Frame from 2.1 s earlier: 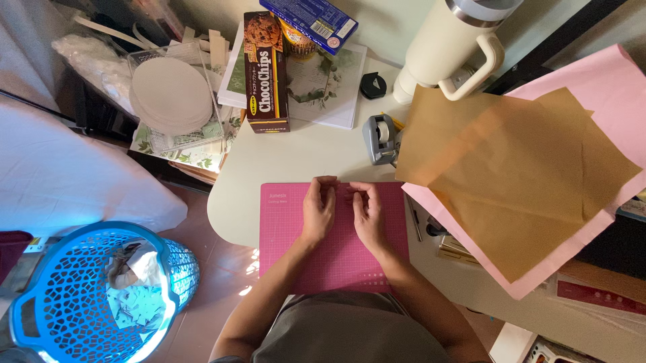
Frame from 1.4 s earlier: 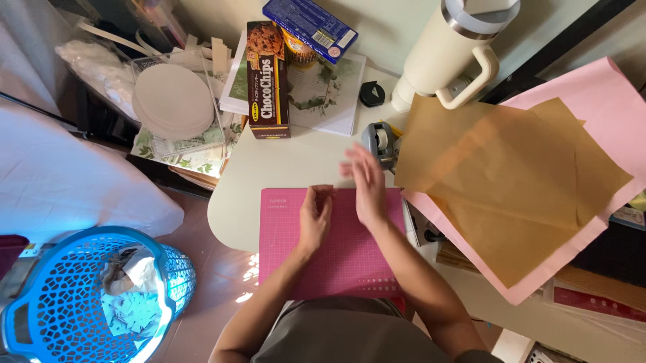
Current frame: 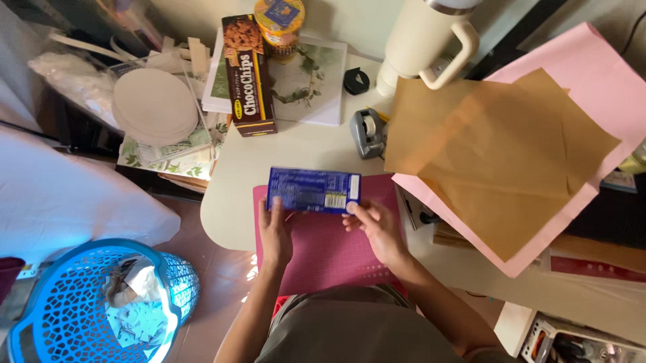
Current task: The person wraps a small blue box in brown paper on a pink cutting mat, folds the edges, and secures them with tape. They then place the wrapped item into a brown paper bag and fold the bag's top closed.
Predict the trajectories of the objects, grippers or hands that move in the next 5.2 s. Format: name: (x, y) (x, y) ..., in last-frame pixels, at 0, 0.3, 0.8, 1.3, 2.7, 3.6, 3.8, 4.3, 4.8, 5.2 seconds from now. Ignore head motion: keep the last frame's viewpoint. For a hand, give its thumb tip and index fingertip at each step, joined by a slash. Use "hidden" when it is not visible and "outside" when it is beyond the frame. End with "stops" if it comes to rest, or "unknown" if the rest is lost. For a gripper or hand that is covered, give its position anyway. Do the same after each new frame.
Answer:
small blue box: (314, 191) (311, 198) (296, 200) (299, 198) (318, 209) (314, 207) (313, 202) (310, 201) (312, 200) (305, 201)
brown wrapping paper sheet: (476, 137) (476, 137) (446, 151) (334, 174) (319, 202) (315, 186) stops
left hand: (276, 199)/(282, 195) (282, 207)/(279, 204) (264, 218)/(264, 209) (282, 217)/(273, 198) (295, 214)/(276, 192) (298, 232)/(294, 228) (295, 223)/(288, 218) (292, 219)/(283, 217) (302, 238)/(307, 218) (316, 239)/(315, 216)
right hand: (356, 209)/(349, 208) (376, 184)/(376, 166) (360, 193)/(345, 179) (288, 251)/(269, 261) (340, 248)/(336, 238) (346, 220)/(350, 216) (344, 210)/(350, 206) (340, 208)/(350, 204) (342, 205)/(343, 186) (350, 162)/(362, 139)

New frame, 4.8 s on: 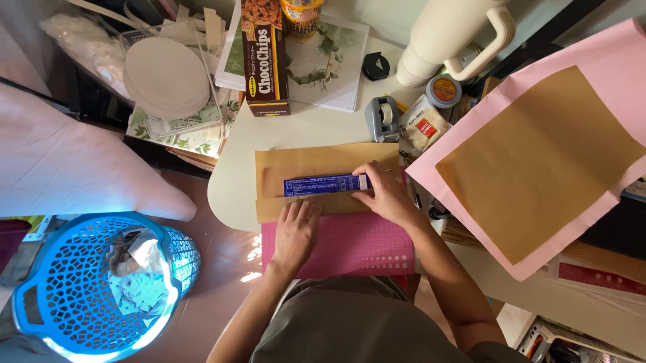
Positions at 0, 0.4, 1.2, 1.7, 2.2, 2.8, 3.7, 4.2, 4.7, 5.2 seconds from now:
brown wrapping paper sheet: (328, 171) (325, 172) (325, 174) (324, 196) stops
gray tape dispenser: (383, 119) (383, 119) (383, 119) (383, 119) (383, 119) (383, 119) (383, 119) (383, 119) (379, 123) (367, 123)
left hand: (311, 224)/(317, 203) (325, 225)/(326, 202) (325, 230)/(327, 209) (327, 225)/(327, 201) (327, 226)/(329, 202) (328, 230)/(326, 212) (326, 231)/(330, 210) (311, 224)/(321, 196) stops
right hand: (354, 193)/(357, 173) (367, 150)/(381, 126) (319, 161)/(329, 144) (321, 174)/(325, 171) (330, 193)/(327, 190) (331, 202)/(325, 196) (339, 194)/(335, 184) (371, 146)/(395, 124) (377, 138)/(398, 126) (365, 143)/(388, 123)

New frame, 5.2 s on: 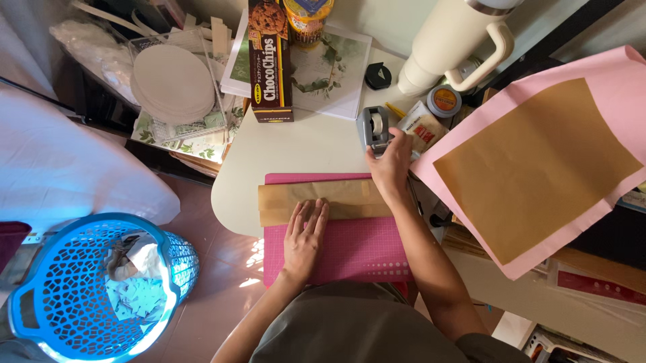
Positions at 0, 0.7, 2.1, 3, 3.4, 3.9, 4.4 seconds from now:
gray tape dispenser: (374, 130) (373, 130) (351, 139) (328, 125) (330, 124) (324, 125) (319, 134)
right hand: (368, 149)/(392, 131) (371, 144)/(383, 140) (370, 149)/(370, 148) (342, 137)/(340, 140) (341, 142)/(341, 144) (340, 139)/(341, 140) (338, 144)/(337, 145)

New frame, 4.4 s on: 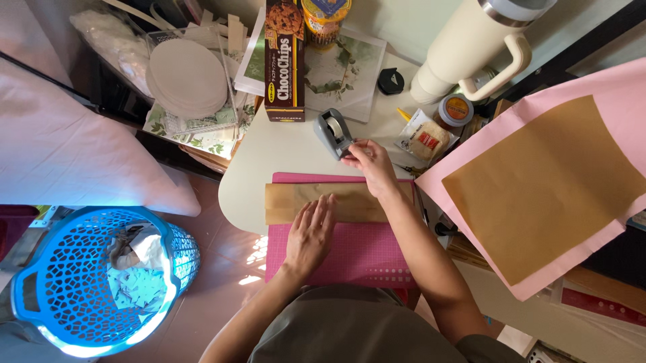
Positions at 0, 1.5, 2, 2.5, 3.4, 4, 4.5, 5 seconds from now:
left hand: (328, 221)/(330, 197) (332, 221)/(328, 198) (324, 227)/(332, 202) (331, 234)/(329, 210) (335, 236)/(331, 212) (333, 237)/(333, 217) (334, 241)/(337, 216) (331, 238)/(326, 206)
right hand: (352, 146)/(351, 146) (345, 158)/(350, 160) (346, 194)/(346, 194) (310, 201)/(307, 191) (307, 205)/(309, 191) (303, 207)/(309, 187) (314, 206)/(316, 187) (323, 165)/(327, 155)

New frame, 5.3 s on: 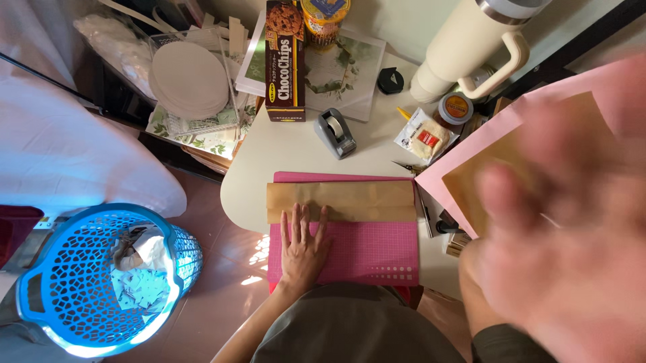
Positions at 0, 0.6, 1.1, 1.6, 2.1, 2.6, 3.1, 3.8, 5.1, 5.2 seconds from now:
left hand: (333, 237)/(324, 207) (333, 235)/(325, 207) (332, 235)/(324, 206) (333, 236)/(326, 205) (336, 235)/(328, 205) (333, 232)/(322, 205) (333, 227)/(329, 200) stops
right hand: (488, 197)/(496, 145) (513, 217)/(523, 162) (509, 216)/(519, 163) (511, 210)/(518, 164) (475, 206)/(476, 162) (361, 142)/(361, 123) (347, 134)/(353, 135) (347, 136)/(348, 140) (357, 148)/(356, 153) (353, 150)/(353, 153)

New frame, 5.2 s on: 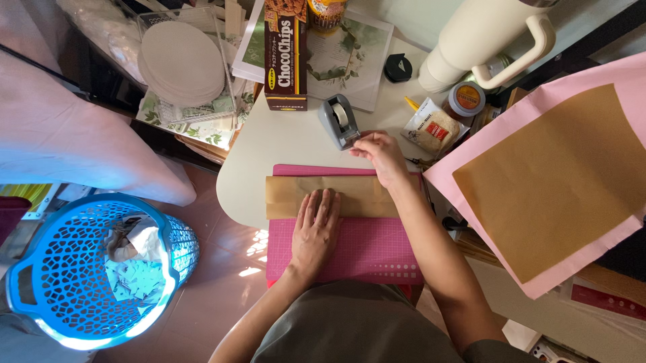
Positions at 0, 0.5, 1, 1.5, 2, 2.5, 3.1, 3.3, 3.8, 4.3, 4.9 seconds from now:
left hand: (339, 217)/(336, 192) (331, 220)/(344, 194) (350, 229)/(347, 199) (349, 229)/(346, 201) (346, 230)/(335, 204) (346, 229)/(336, 198) (348, 227)/(348, 200) (347, 226)/(348, 200) (350, 226)/(346, 195) (344, 150)/(318, 95) (344, 147)/(316, 95)
right hand: (358, 140)/(359, 144) (349, 143)/(351, 144) (354, 155)/(358, 156) (344, 197)/(338, 182) (343, 199)/(340, 184) (347, 200)/(356, 175) (352, 125)/(349, 132) (351, 126)/(348, 130) (352, 128)/(349, 132) (350, 126)/(348, 129) (355, 142)/(354, 145)

